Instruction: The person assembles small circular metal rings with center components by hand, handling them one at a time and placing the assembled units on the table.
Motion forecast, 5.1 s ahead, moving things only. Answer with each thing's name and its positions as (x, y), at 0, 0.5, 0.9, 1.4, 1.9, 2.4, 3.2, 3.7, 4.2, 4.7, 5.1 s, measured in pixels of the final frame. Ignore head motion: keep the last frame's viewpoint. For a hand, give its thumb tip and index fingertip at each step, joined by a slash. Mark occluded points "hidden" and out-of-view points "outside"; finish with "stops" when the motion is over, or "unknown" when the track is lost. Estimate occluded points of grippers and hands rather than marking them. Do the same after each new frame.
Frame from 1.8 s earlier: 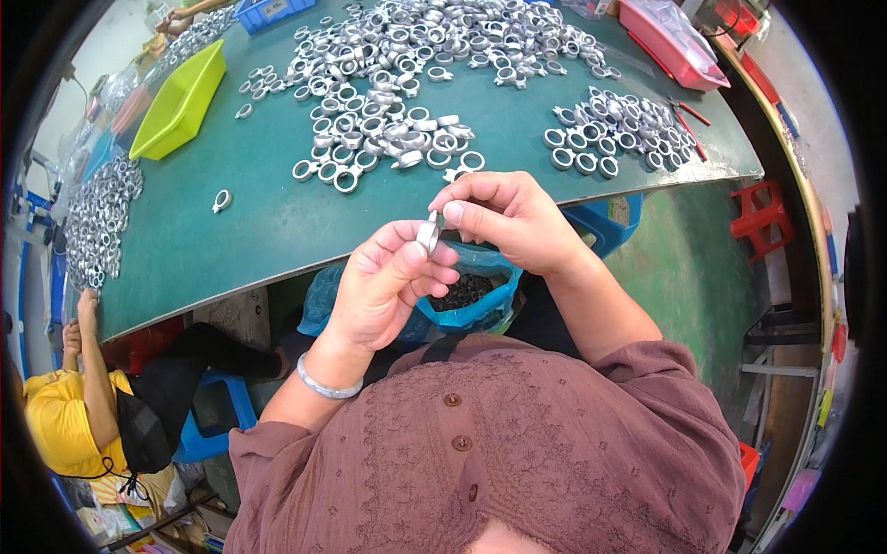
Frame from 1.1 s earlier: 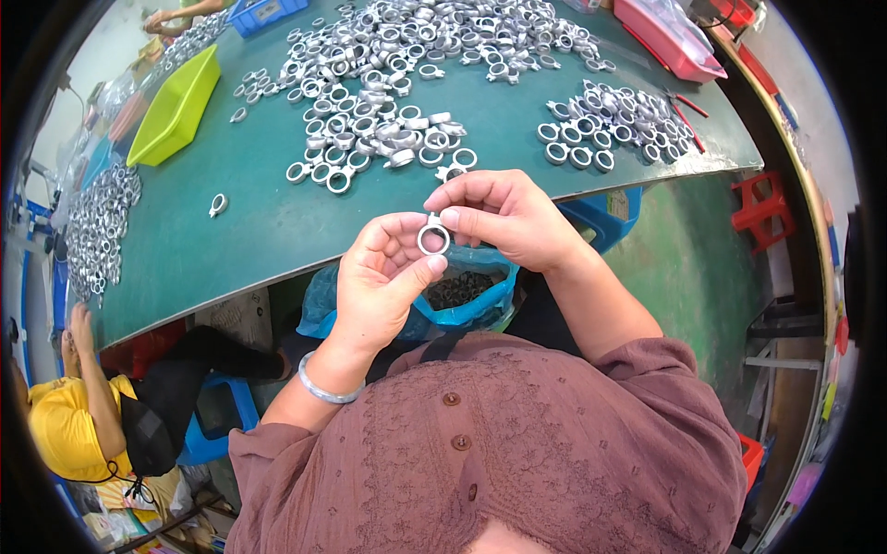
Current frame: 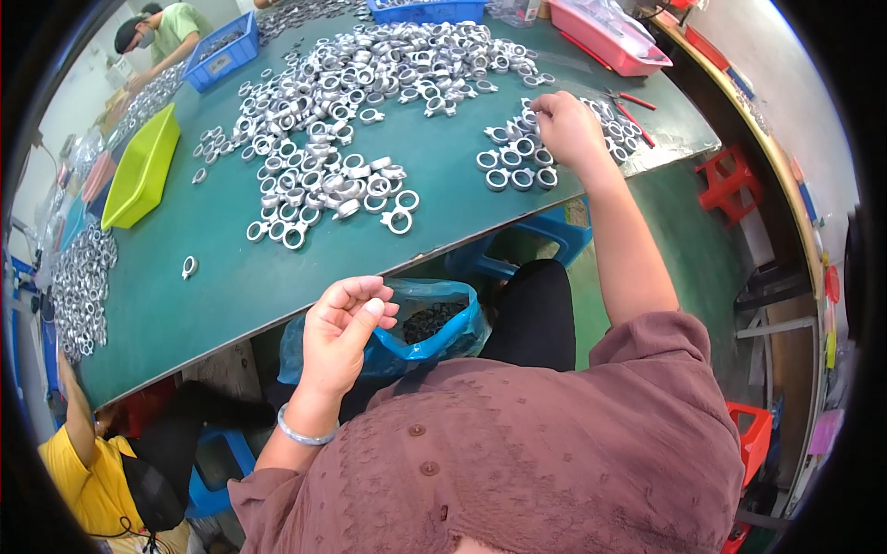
silver metal ring: (392, 173) (390, 172) (361, 263) (351, 290) (359, 290) (365, 290) (364, 292) (372, 294) (388, 288) (548, 111) hidden
left hand: (377, 301)/(379, 281) (370, 306)/(374, 286) (342, 267)/(366, 252) (333, 276)/(369, 265) (337, 280)/(369, 267) (342, 283)/(378, 277) (338, 285)/(375, 288) (342, 272)/(385, 294) (352, 263)/(399, 288) (353, 286)/(385, 296) (354, 290)/(382, 297)
right hand: (542, 115)/(537, 108) (406, 178)/(401, 165) (380, 268)/(376, 254) (373, 293)/(363, 280) (377, 286)/(367, 278) (382, 272)/(374, 269) (380, 270)/(373, 270) (393, 279)/(379, 273) (407, 271)/(396, 268) (551, 119)/(547, 113) (409, 231)/(403, 198)

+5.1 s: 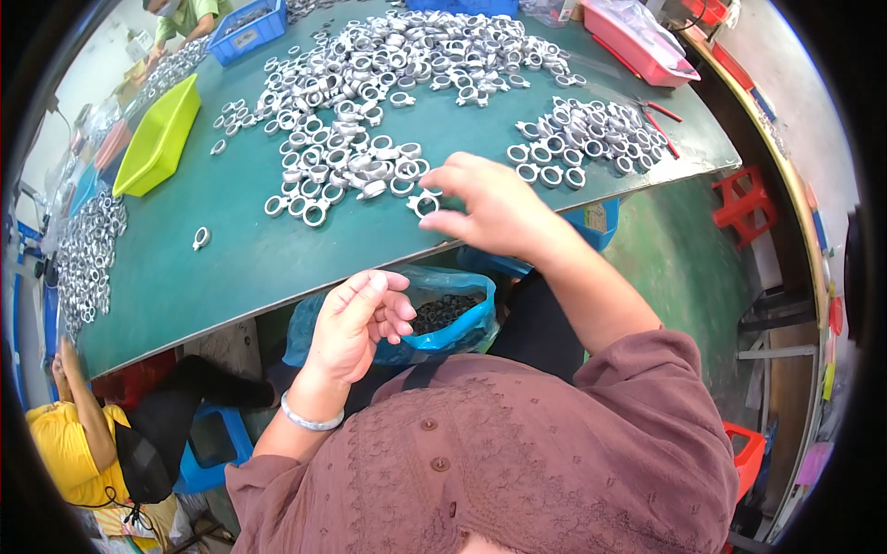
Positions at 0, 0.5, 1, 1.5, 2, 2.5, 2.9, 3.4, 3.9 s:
silver metal ring: (425, 206) (399, 245) (393, 267) (393, 274) (396, 269) (397, 270) (397, 269) (526, 130) hidden
left hand: (375, 273)/(402, 283) (377, 268)/(400, 262) (373, 268)/(395, 277) (378, 271)/(399, 277) (384, 276)/(399, 275) (391, 281)/(401, 276) unknown
right hand: (435, 218)/(432, 184) (409, 260)/(400, 233) (405, 280)/(391, 254) (406, 285)/(390, 259) (414, 271)/(394, 246) (416, 274)/(394, 249) (416, 270)/(396, 250) (538, 131)/(529, 116) (470, 181)/(461, 162)

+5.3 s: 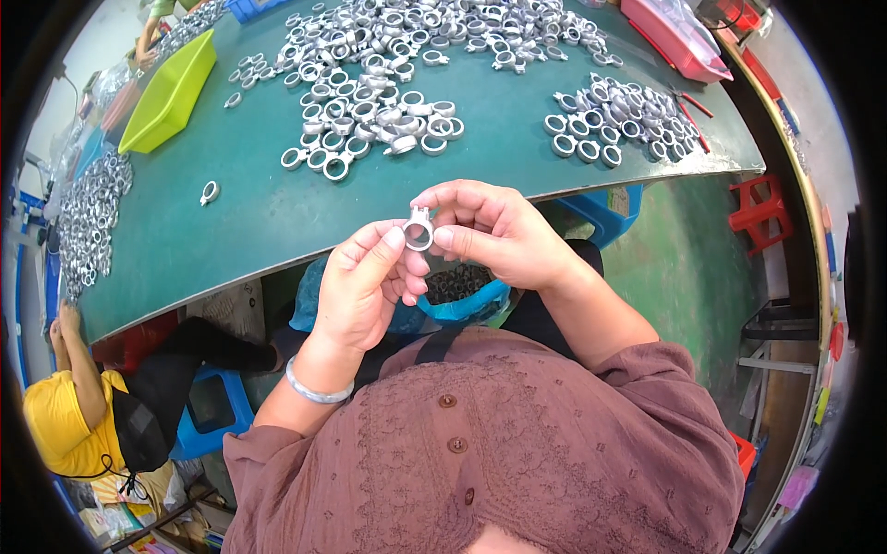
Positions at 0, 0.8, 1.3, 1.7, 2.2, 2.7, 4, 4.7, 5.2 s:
silver metal ring: (417, 233) (424, 234) (425, 238) (414, 242) (385, 277) hidden hidden (383, 275) (382, 281)
silver metal ring: (439, 126) (439, 126) (439, 126) (439, 126) (422, 173) (414, 234) (434, 232) (421, 247) (395, 253)
left hand: (390, 228)/(412, 229) (413, 245)/(415, 236) (429, 262)/(409, 209) (409, 249)/(409, 222) (384, 223)/(409, 209) (413, 249)/(416, 219) (431, 261)/(421, 225) (433, 268)/(405, 211) (382, 239)/(403, 225)
right hand: (440, 235)/(418, 210) (447, 233)/(428, 217) (448, 231)/(429, 216) (454, 169)/(445, 152) (446, 194)/(439, 187) (444, 251)/(439, 230) (446, 238)/(428, 217) (449, 250)/(436, 218) (444, 164)/(443, 148)

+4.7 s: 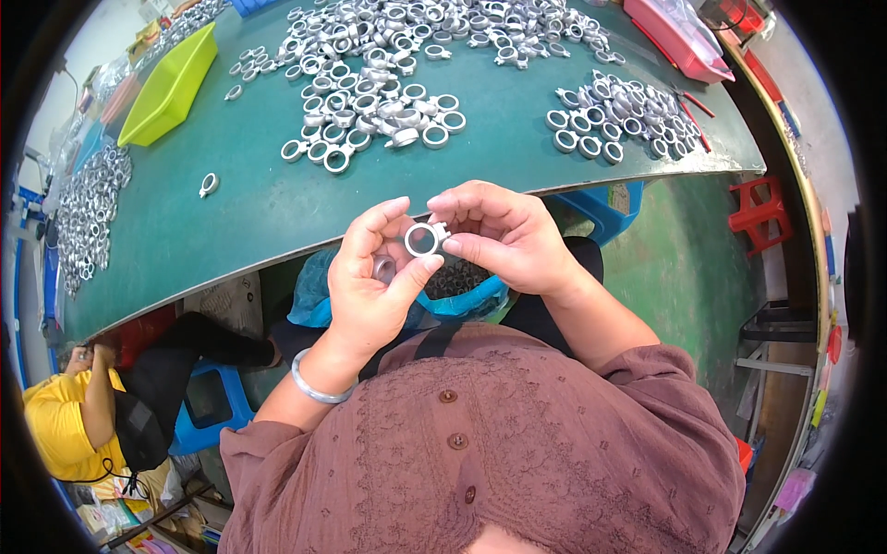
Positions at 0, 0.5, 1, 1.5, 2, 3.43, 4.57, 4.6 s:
silver metal ring: (384, 267) (383, 273) (399, 280) (379, 263) (381, 268) hidden hidden hidden
silver metal ring: (423, 240) (395, 245) hidden hidden hidden hidden hidden hidden
silver metal ring: (435, 136) (434, 136) (411, 215) (414, 235) (415, 242) (428, 244) hidden hidden
left hand: (434, 261)/(406, 204) (383, 231)/(404, 218) (406, 227)/(421, 206) (429, 254)/(420, 212) (435, 260)/(411, 223) (415, 248)/(419, 224) (448, 275)/(454, 250) (450, 277)/(454, 252)
right hand: (450, 243)/(438, 210) (446, 157)/(445, 142) (433, 239)/(425, 228) (438, 243)/(429, 218) (438, 241)/(427, 219) (450, 239)/(440, 227) (467, 133)/(459, 120) (466, 132)/(458, 119)

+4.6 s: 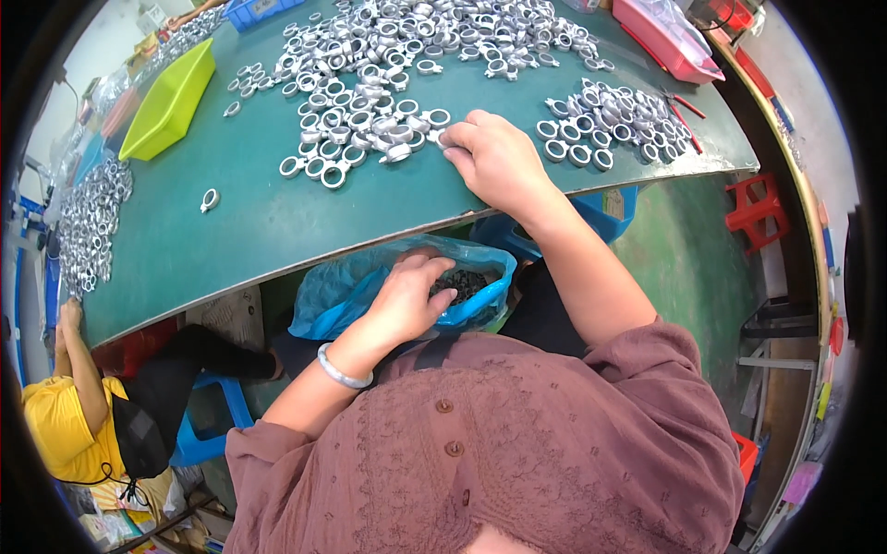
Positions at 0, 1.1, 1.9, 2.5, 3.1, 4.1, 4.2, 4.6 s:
silver metal ring: (443, 138) (413, 241) (425, 243) (413, 246) hidden (371, 272) (372, 273) (378, 275)
silver metal ring: (419, 125) (419, 125) (419, 125) (419, 125) (393, 177) (399, 243) (400, 245) (412, 238)
left hand: (446, 287)/(450, 262) (428, 257)/(410, 213) (416, 246)/(417, 217) (419, 262)/(392, 205) (394, 245)/(385, 211) (411, 253)/(401, 215) (412, 255)/(401, 217) (421, 258)/(405, 221)
right hand: (458, 144)/(450, 133) (437, 242)/(425, 218) (449, 242)/(430, 219) (452, 194)/(438, 170) (415, 190)/(410, 176) (431, 240)/(415, 221) (431, 242)/(416, 225) (437, 227)/(424, 218)

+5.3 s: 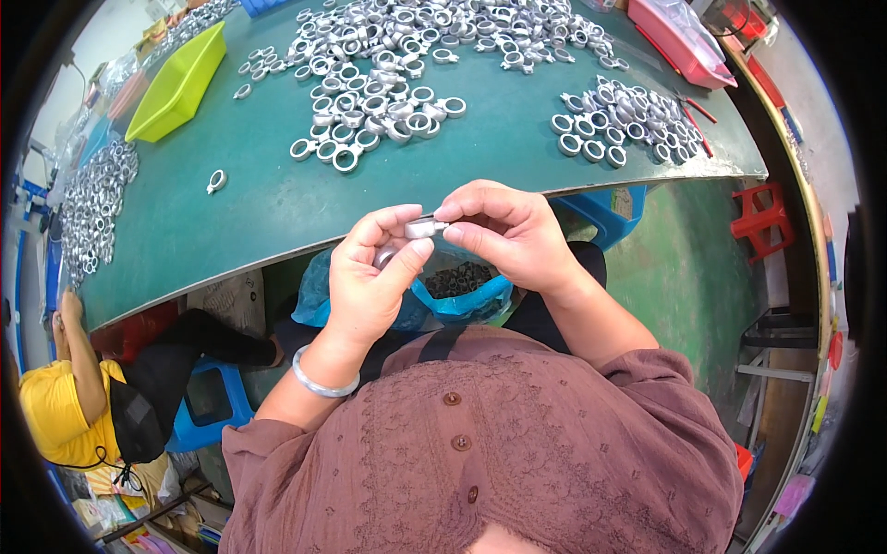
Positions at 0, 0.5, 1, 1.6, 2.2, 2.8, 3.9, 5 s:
silver metal ring: (423, 229) (424, 231) (422, 236) (457, 270) hidden hidden hidden hidden
silver metal ring: (419, 122) (419, 122) (419, 122) (418, 121) (416, 177) (421, 213) (434, 224) (429, 233)
left hand: (424, 241)/(417, 208) (435, 252)/(410, 200) (432, 255)/(421, 220) (456, 274)/(462, 263) (414, 216)/(401, 168) (427, 235)/(417, 195) (440, 241)/(438, 208) (445, 251)/(422, 231)
right hand: (451, 232)/(444, 219) (452, 235)/(442, 202) (455, 239)/(440, 210) (438, 138)/(430, 123) (436, 202)/(433, 186) (443, 230)/(432, 200) (448, 234)/(440, 212) (450, 233)/(439, 211)

